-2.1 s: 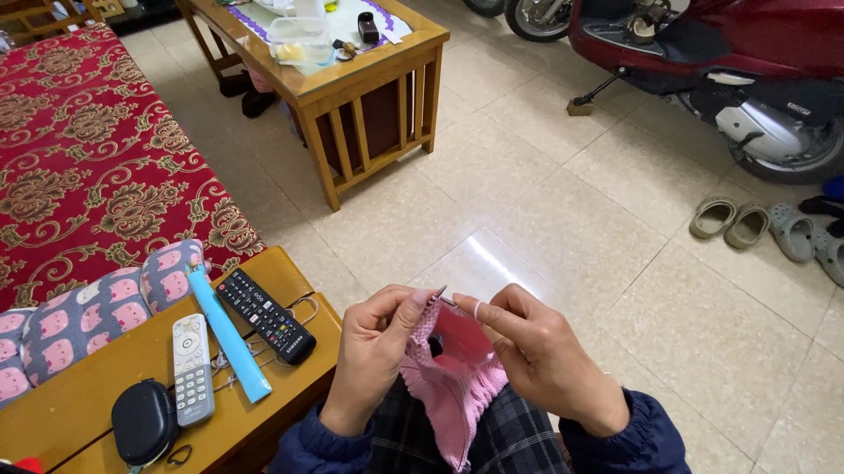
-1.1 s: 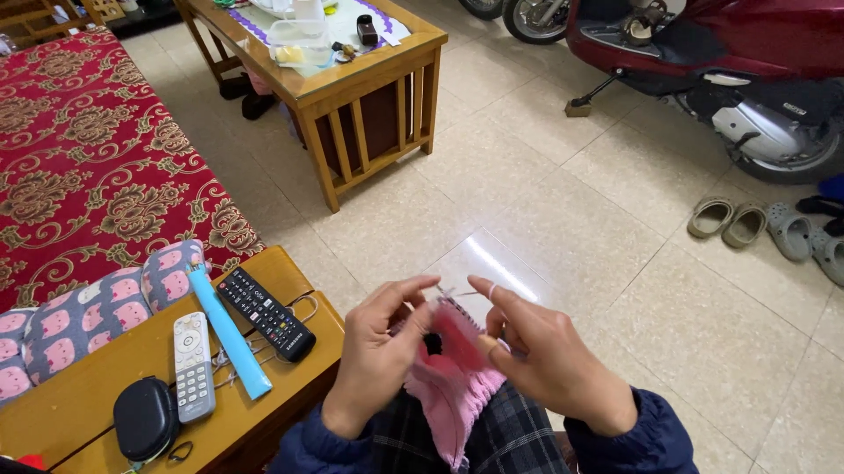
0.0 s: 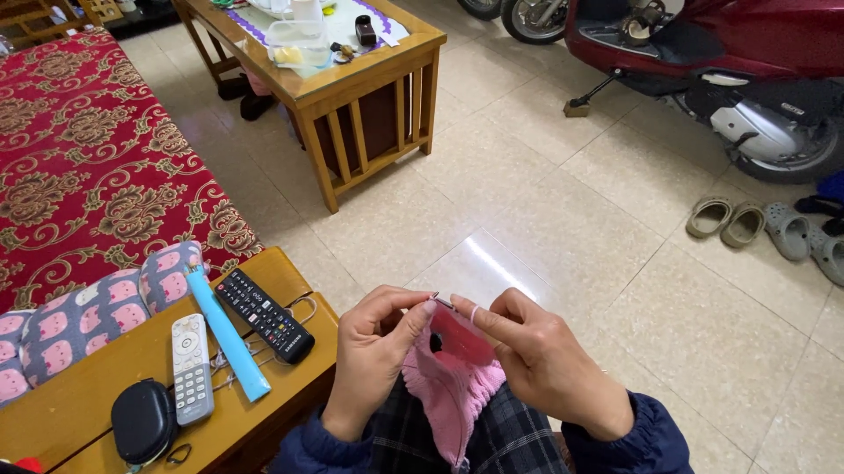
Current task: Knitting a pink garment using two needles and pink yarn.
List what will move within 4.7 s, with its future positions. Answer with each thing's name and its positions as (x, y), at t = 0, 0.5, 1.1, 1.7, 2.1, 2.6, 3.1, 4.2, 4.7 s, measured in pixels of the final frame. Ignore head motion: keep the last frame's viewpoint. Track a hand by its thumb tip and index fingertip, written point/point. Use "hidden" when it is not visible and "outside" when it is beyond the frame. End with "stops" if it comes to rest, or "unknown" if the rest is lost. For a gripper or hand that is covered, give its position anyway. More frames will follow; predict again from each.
pink knitted garment: (451, 377) (452, 377) (450, 376) (450, 378) (453, 377) (451, 403) (455, 378) (452, 379) (454, 402)
left hand: (432, 307)/(436, 299) (440, 312)/(445, 297) (429, 304)/(435, 297) (435, 308)/(440, 289) (434, 307)/(442, 292) (462, 332)/(468, 323) (447, 316)/(455, 298) (443, 316)/(450, 300) (462, 337)/(468, 330)
right hand: (495, 330)/(455, 298) (476, 340)/(465, 283) (497, 325)/(452, 298) (483, 334)/(465, 284) (495, 323)/(455, 295) (467, 350)/(451, 286) (502, 319)/(457, 289) (498, 320)/(456, 293) (466, 351)/(450, 286)

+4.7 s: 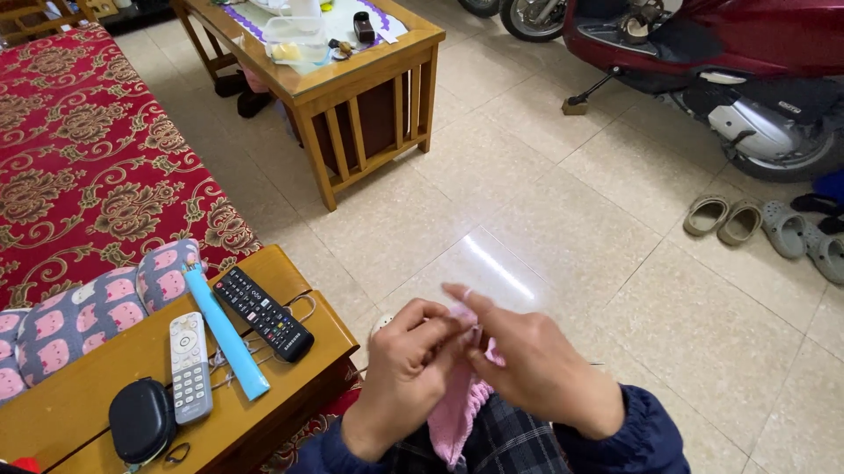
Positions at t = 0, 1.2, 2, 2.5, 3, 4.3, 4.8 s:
pink knitted garment: (456, 399) (454, 387) (455, 376) (450, 379) (447, 382) (452, 398) (449, 383)
metal knitting needle: hidden (459, 303) (454, 301) (447, 313) (435, 302) hidden (449, 309)
left hand: (464, 335)/(470, 328) (451, 325)/(457, 316) (439, 315)/(450, 300) (441, 312)/(446, 307) (435, 321)/(438, 312) (452, 332)/(464, 323) (436, 321)/(448, 311)
right hand: (468, 349)/(453, 283) (467, 343)/(453, 285) (493, 320)/(459, 291) (469, 326)/(451, 288) (464, 342)/(451, 285) (462, 349)/(447, 282) (488, 322)/(448, 290)

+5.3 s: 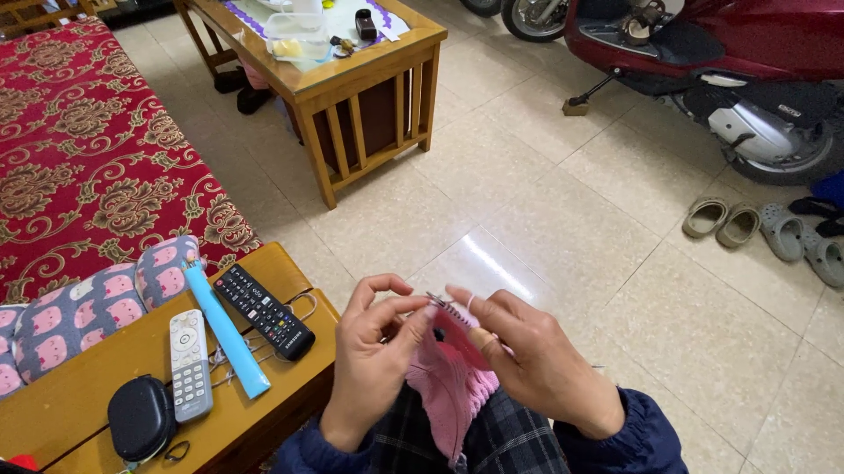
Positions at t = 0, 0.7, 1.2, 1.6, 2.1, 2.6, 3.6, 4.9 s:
right hand: (477, 335)/(449, 289) (494, 318)/(450, 285) (487, 324)/(448, 293) (466, 346)/(448, 283) (494, 322)/(450, 287) (488, 329)/(439, 297) (449, 337)/(437, 295) (474, 334)/(448, 301)

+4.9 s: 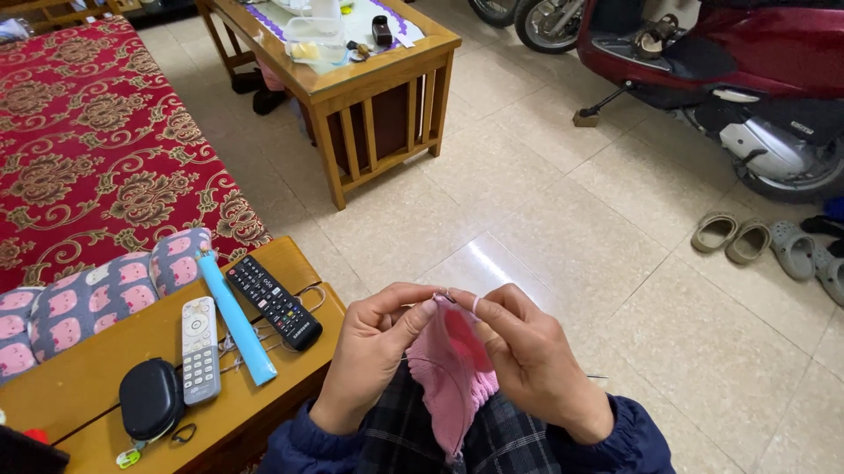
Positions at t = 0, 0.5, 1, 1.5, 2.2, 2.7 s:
pink knitted garment: (451, 371) (456, 401) (450, 411) (448, 409) (447, 403) (457, 401)
metal knitting needle: (450, 299) (450, 325) (447, 345) (438, 332) (448, 319) (451, 321)
metal knitting needle: (438, 296) (441, 317) (433, 324) (432, 319) (430, 325) (436, 320)
left hand: (437, 307)/(447, 295) (439, 336)/(444, 318) (434, 341)/(436, 325) (433, 338)/(437, 325) (435, 335)/(442, 322) (437, 336)/(443, 316)
right hand: (480, 325)/(456, 291) (501, 363)/(458, 322) (491, 372)/(452, 339) (496, 365)/(446, 329) (473, 360)/(457, 307) (469, 334)/(458, 321)

